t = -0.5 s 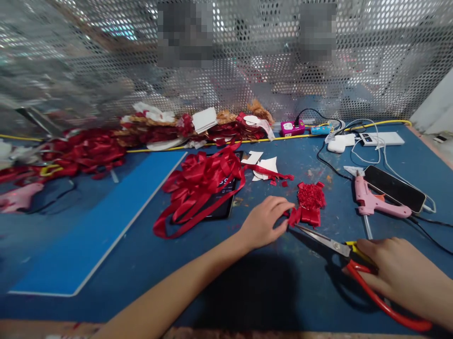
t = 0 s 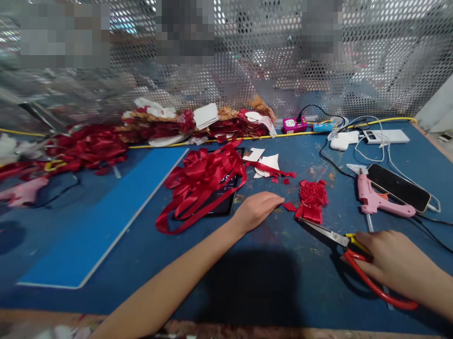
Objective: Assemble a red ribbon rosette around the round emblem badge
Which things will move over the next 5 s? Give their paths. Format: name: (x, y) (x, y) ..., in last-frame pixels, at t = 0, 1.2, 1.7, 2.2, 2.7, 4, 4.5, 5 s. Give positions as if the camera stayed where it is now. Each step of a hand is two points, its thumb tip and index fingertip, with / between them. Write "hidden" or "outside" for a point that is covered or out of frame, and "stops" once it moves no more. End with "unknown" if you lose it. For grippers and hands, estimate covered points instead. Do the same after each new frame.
red ribbon rosette with round badge: (312, 199) (312, 199) (312, 199) (311, 198) (305, 195) (349, 225) stops
scissors with red and yellow handles: (347, 243) hidden (344, 236) (339, 237) (343, 170) (311, 159) stops
small red ribbon scrap: (289, 206) (289, 206) (289, 206) (289, 206) (289, 206) hidden (285, 182) (285, 185)

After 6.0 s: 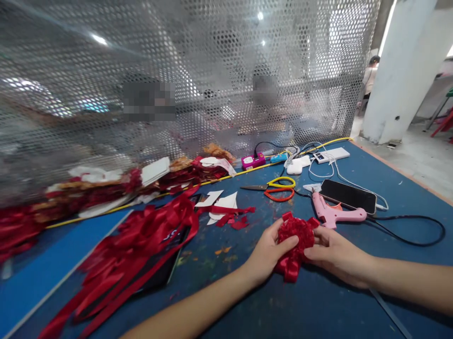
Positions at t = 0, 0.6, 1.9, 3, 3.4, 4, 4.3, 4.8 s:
red ribbon rosette with round badge: (295, 242) (286, 233) (287, 234) (293, 243) (298, 248) (289, 234) (287, 226) (293, 229)
left hand: (301, 237)/(299, 223) (291, 225)/(287, 215) (295, 234)/(290, 215) (297, 243)/(298, 225) (304, 250)/(303, 236) (297, 241)/(290, 208) (293, 229)/(291, 215) (290, 226)/(295, 213)
right hand: (303, 261)/(293, 238) (299, 252)/(298, 246) outside (308, 292)/(306, 295) (309, 293)/(308, 298) (307, 291)/(307, 295) (307, 291)/(306, 296) (299, 243)/(306, 246)

